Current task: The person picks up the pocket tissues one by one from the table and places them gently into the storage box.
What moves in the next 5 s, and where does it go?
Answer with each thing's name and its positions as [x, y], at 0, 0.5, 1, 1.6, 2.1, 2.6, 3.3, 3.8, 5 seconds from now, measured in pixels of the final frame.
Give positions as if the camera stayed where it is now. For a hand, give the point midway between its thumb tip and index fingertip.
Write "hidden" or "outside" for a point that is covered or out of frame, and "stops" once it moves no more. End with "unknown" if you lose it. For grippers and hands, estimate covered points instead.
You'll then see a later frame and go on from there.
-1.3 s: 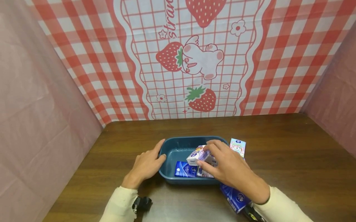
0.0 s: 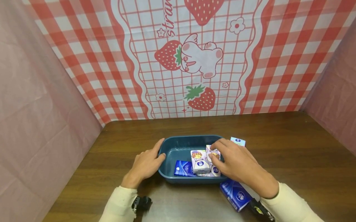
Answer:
right hand: [212, 153] [215, 152] [216, 151] [221, 147] [226, 143] [233, 141] [235, 142] [237, 143] [235, 150]

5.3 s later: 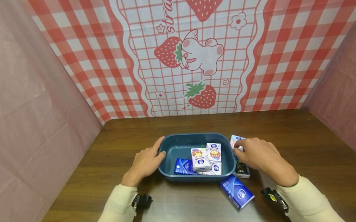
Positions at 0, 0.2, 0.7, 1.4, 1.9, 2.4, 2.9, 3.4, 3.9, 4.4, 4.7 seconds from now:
right hand: [236, 148] [237, 149] [237, 152] [241, 157] [241, 160] [241, 161] [242, 161] [243, 161] [243, 161] [242, 162] [240, 162]

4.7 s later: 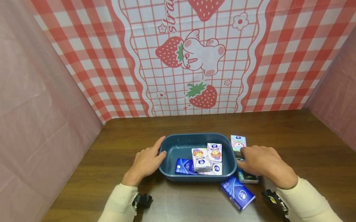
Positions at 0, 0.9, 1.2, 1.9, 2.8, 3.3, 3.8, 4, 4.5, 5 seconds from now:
black patterned tissue pack: [247, 173] [247, 168] [246, 164] [243, 153] [243, 147] [243, 142] [241, 141] [240, 141] [238, 140] [231, 142]
right hand: [241, 162] [243, 153] [242, 150] [240, 143] [241, 139] [242, 135] [241, 134] [240, 134] [238, 134] [230, 137]

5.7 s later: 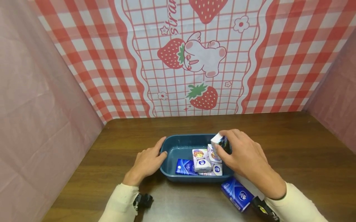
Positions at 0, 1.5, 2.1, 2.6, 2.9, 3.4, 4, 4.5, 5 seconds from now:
black patterned tissue pack: [221, 144] [208, 143] [204, 143] [201, 143] [194, 146] stops
right hand: [220, 140] [207, 144] [206, 143] [205, 145] [204, 148] [205, 149] [209, 152] [214, 149] [221, 144]

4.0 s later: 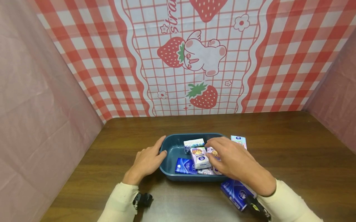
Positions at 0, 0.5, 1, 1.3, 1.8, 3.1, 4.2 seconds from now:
right hand: [209, 151] [214, 149] [221, 143] [222, 142] [225, 141] [232, 139] [235, 139]

